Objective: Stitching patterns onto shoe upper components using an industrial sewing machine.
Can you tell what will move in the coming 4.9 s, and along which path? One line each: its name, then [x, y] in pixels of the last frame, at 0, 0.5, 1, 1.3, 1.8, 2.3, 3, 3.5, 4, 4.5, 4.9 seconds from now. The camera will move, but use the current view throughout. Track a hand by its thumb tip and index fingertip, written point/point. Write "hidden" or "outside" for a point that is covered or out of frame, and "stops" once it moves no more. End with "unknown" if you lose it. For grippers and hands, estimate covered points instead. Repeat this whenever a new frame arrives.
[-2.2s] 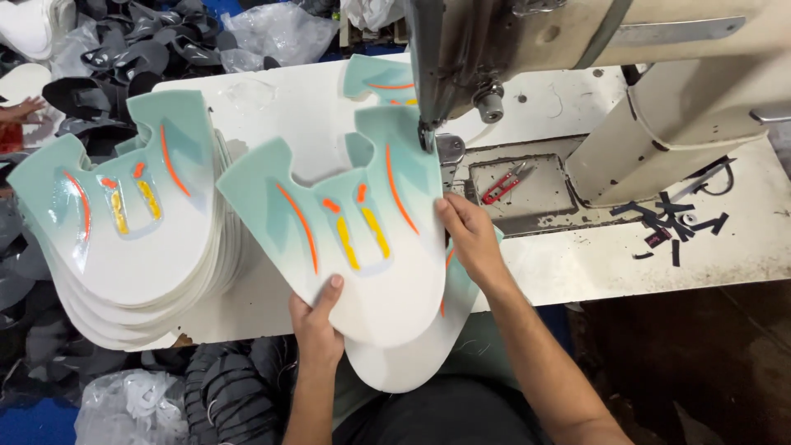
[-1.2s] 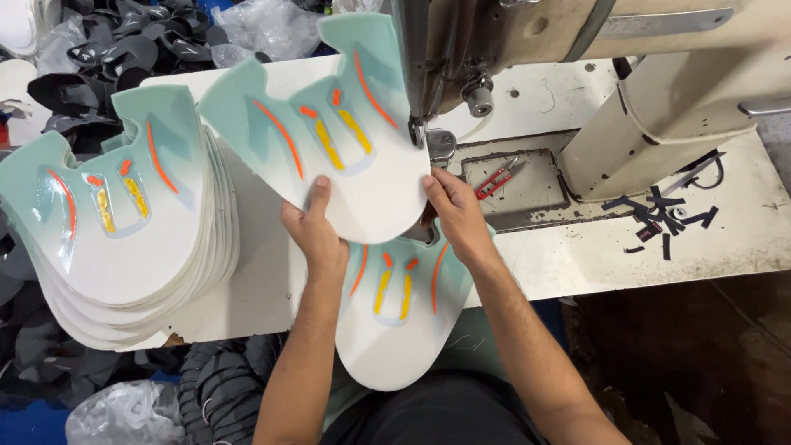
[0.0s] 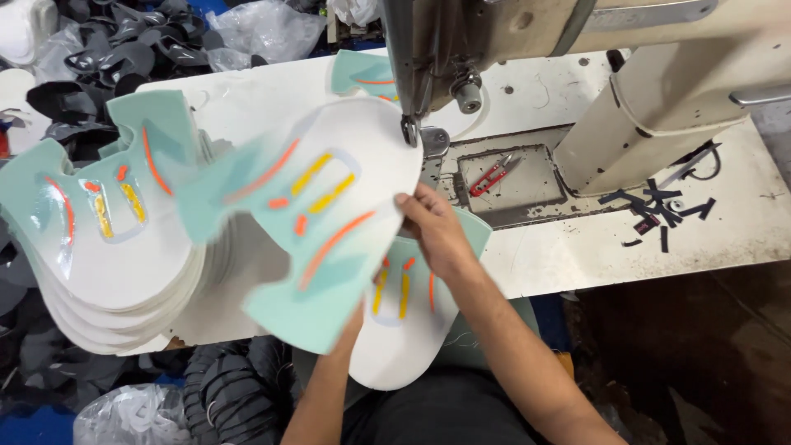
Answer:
mint and white shoe upper: [319, 192] [343, 188] [350, 160] [350, 148] [357, 118] [357, 109] [354, 118] stops
mint and white shoe upper: [395, 299] [395, 299] [395, 299] [395, 299] [395, 299] [395, 299] [385, 289] [370, 314] [359, 291] [352, 255] [360, 262]
left hand: [345, 251]/[351, 235] [387, 293]/[368, 262] [387, 236]/[363, 209] [383, 203]/[358, 178] [379, 145]/[355, 126] [370, 143]/[355, 126] [370, 331]/[316, 301] [359, 369]/[349, 330] [344, 347]/[332, 309] [336, 309]/[327, 282] [349, 312]/[343, 292]
right hand: [400, 196]/[388, 189] [418, 176]/[403, 169] [418, 178]/[403, 174] [417, 179]/[404, 174] [425, 171]/[417, 173] [677, 119]/[714, 111] [455, 307]/[461, 266] [436, 209]/[426, 209] [414, 159]/[398, 180] [688, 131]/[738, 97] [649, 139]/[683, 91]

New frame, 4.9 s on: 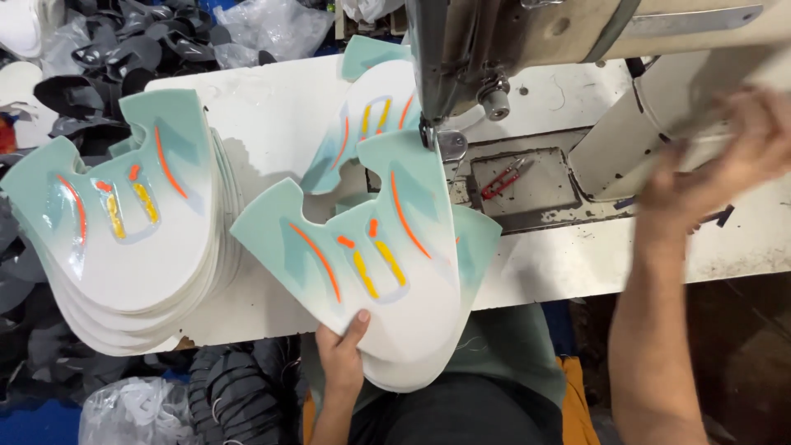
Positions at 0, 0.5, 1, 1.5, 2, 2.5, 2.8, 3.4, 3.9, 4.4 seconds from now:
mint and white shoe upper: [374, 115] [384, 84] [473, 128] stops
mint and white shoe upper: [377, 266] [387, 279] [387, 270] [379, 276] [368, 216] [362, 165] [353, 137] [327, 141] [330, 182] [372, 205]
mint and white shoe upper: [371, 53] [399, 23] [391, 38] stops
left hand: [364, 315]/[358, 294] [383, 311]/[374, 298] [382, 309]/[375, 299] [352, 315]/[338, 283] [335, 246]/[323, 223] [336, 195]/[317, 172] [330, 171]/[312, 152] [333, 195]/[318, 177] [382, 241]/[374, 235] [373, 318]/[372, 277]
right hand: [682, 144]/[724, 95] [427, 82]/[429, 72] [475, 151]/[459, 126] [449, 223]/[440, 230] [439, 177]/[421, 185] [441, 181]/[421, 180] [436, 170]/[418, 183] [438, 165]/[421, 183] [421, 189]/[406, 184] [441, 179]/[426, 171]

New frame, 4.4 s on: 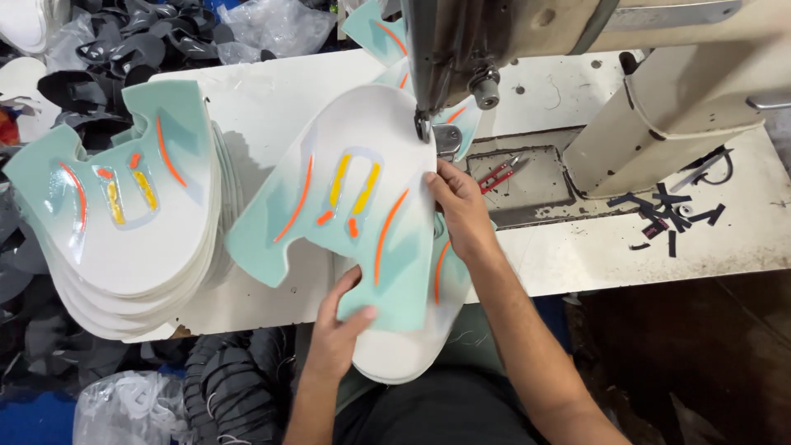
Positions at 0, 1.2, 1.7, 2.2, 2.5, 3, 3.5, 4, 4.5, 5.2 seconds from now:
mint and white shoe upper: [353, 192] [349, 135] [351, 103] [359, 112] stops
mint and white shoe upper: [408, 340] [408, 340] [408, 340] [408, 340] [396, 271] [376, 293] [361, 288] [366, 282] [364, 304] [353, 264]
left hand: [360, 307]/[361, 269] [388, 175]/[364, 155] [383, 128]/[361, 113] [350, 219]/[326, 197] [379, 316]/[332, 281] [369, 337]/[317, 305] [356, 347]/[347, 313] [358, 337]/[357, 310] [358, 369]/[345, 335] [351, 326]/[340, 295]
right hand: [427, 173]/[413, 166] [425, 186]/[416, 192] [698, 103]/[734, 55] [635, 193]/[658, 167] [461, 296]/[472, 259] [445, 288]/[448, 247] [427, 251]/[421, 228] [432, 248]/[416, 229] [434, 195]/[419, 205] [428, 178]/[436, 188]

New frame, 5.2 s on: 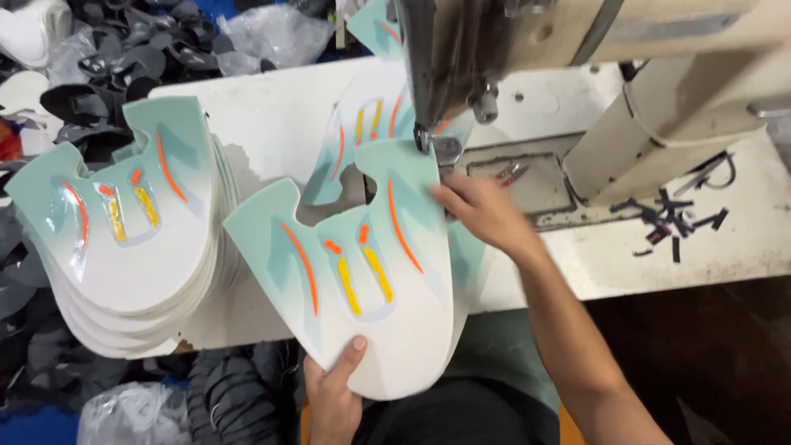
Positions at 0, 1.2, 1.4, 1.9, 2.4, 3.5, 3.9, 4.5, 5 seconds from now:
mint and white shoe upper: [368, 117] [366, 99] [366, 88] stops
mint and white shoe upper: [363, 281] [359, 284] [353, 277] [348, 256] [347, 206] [311, 143] [311, 175] [351, 216] [350, 198]
left hand: [361, 342]/[349, 309] [360, 335]/[343, 304] [328, 327]/[329, 306] [327, 297]/[321, 273] [326, 245]/[315, 224] [329, 192]/[317, 177] [366, 231]/[359, 218] [291, 313]/[346, 277] [392, 293]/[360, 255]
right hand: [434, 192]/[442, 201] [417, 114]/[415, 104] [466, 134]/[457, 138] [426, 222]/[415, 235] [425, 193]/[411, 204] [420, 180]/[403, 192] [412, 190]/[399, 194] [428, 187]/[415, 185] [425, 190]/[410, 190]

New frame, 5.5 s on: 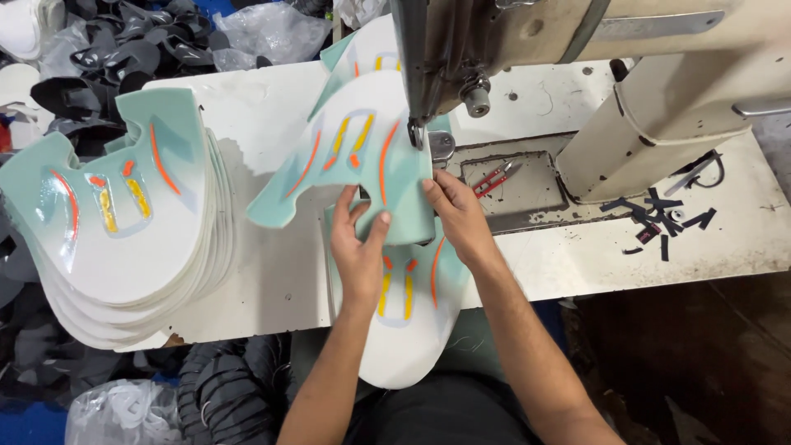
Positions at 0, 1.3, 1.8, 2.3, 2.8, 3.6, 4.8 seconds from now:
mint and white shoe upper: [350, 146] [354, 118] [354, 118] [354, 118] [354, 118] [354, 118] hidden
mint and white shoe upper: [399, 299] [395, 279] [402, 301] [372, 307] [363, 271] [374, 262] [361, 237]
left hand: [388, 214]/[353, 185] [356, 244]/[320, 222] [375, 338]/[342, 308] [354, 357]/[344, 324] [341, 319]/[339, 293] [361, 301]/[357, 289] [340, 276]/[331, 251]
right hand: [425, 181]/[414, 186] [613, 209]/[632, 169] [482, 272]/[484, 255] [428, 182]/[418, 195] [431, 176]/[427, 190] [530, 127]/[520, 98] [434, 197]/[423, 210]

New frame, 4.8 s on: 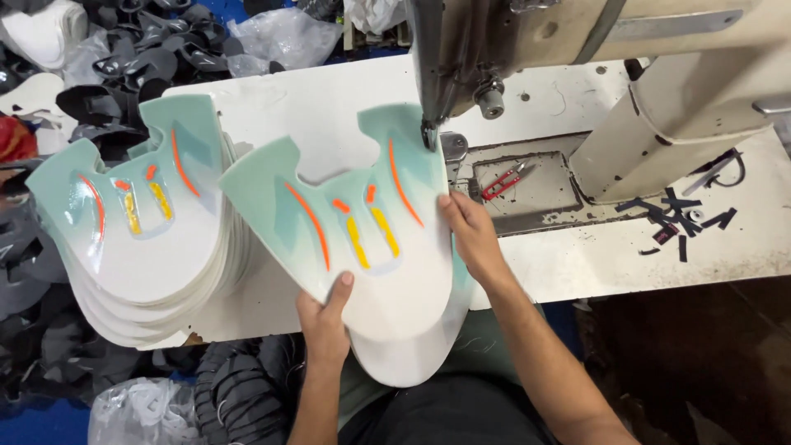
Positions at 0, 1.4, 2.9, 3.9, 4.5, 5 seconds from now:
mint and white shoe upper: [371, 237] [345, 120] [360, 183] [358, 129] [365, 119] [379, 129]
mint and white shoe upper: [414, 352] [414, 352] [414, 352] [414, 352] [414, 352] [413, 305]
left hand: [350, 275]/[341, 250] [336, 158]/[321, 145] [405, 273]/[376, 244] [399, 159]/[370, 142] [370, 149]/[361, 134] [382, 337]/[348, 310]
right hand: [443, 197]/[432, 211] [434, 168]/[423, 191] [432, 180]/[419, 179] [439, 179]/[425, 191] [676, 145]/[730, 121] [474, 279]/[475, 285]

